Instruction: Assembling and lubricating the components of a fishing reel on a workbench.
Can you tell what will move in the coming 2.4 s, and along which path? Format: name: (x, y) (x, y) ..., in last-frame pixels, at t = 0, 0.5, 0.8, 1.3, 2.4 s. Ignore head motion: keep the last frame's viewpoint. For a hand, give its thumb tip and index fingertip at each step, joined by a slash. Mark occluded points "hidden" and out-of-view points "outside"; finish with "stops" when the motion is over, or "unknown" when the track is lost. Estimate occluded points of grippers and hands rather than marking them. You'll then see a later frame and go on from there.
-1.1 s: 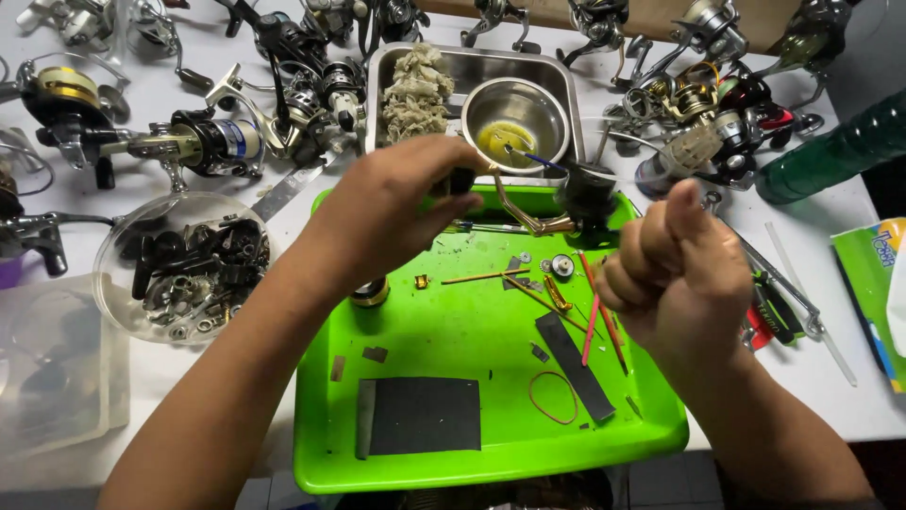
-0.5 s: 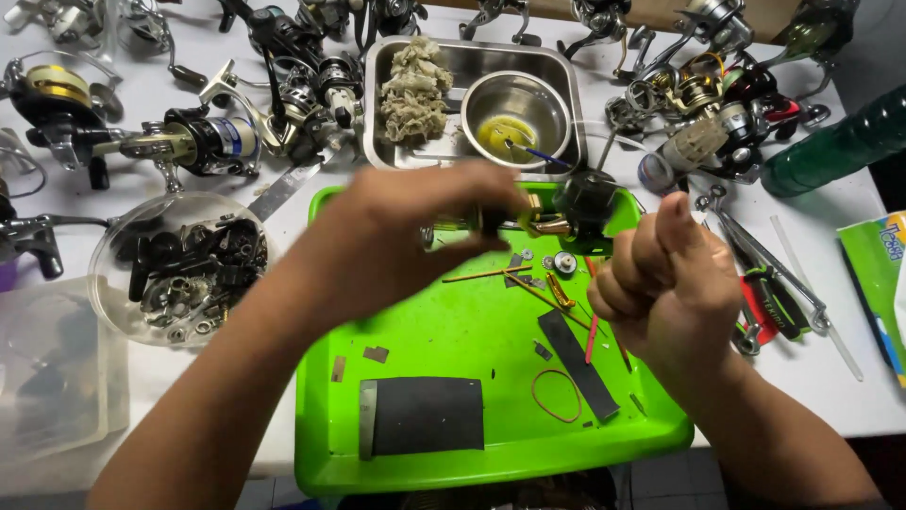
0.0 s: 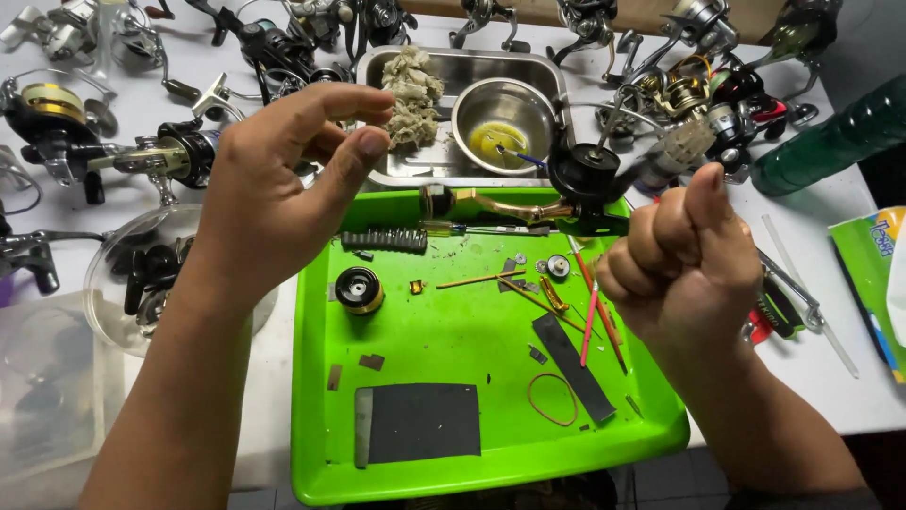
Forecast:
black fishing reel with gold handle: (580, 190) (551, 193) (540, 200) (560, 187) (564, 191)
left hand: (388, 147)/(394, 117) (483, 258)/(495, 198) (463, 199)/(469, 153) (459, 283)/(470, 250) (441, 226)/(448, 190)
right hand: (714, 176)/(684, 262) (646, 181)/(631, 256) (603, 179)/(604, 246) (650, 174)/(636, 246) (647, 230)/(622, 293)

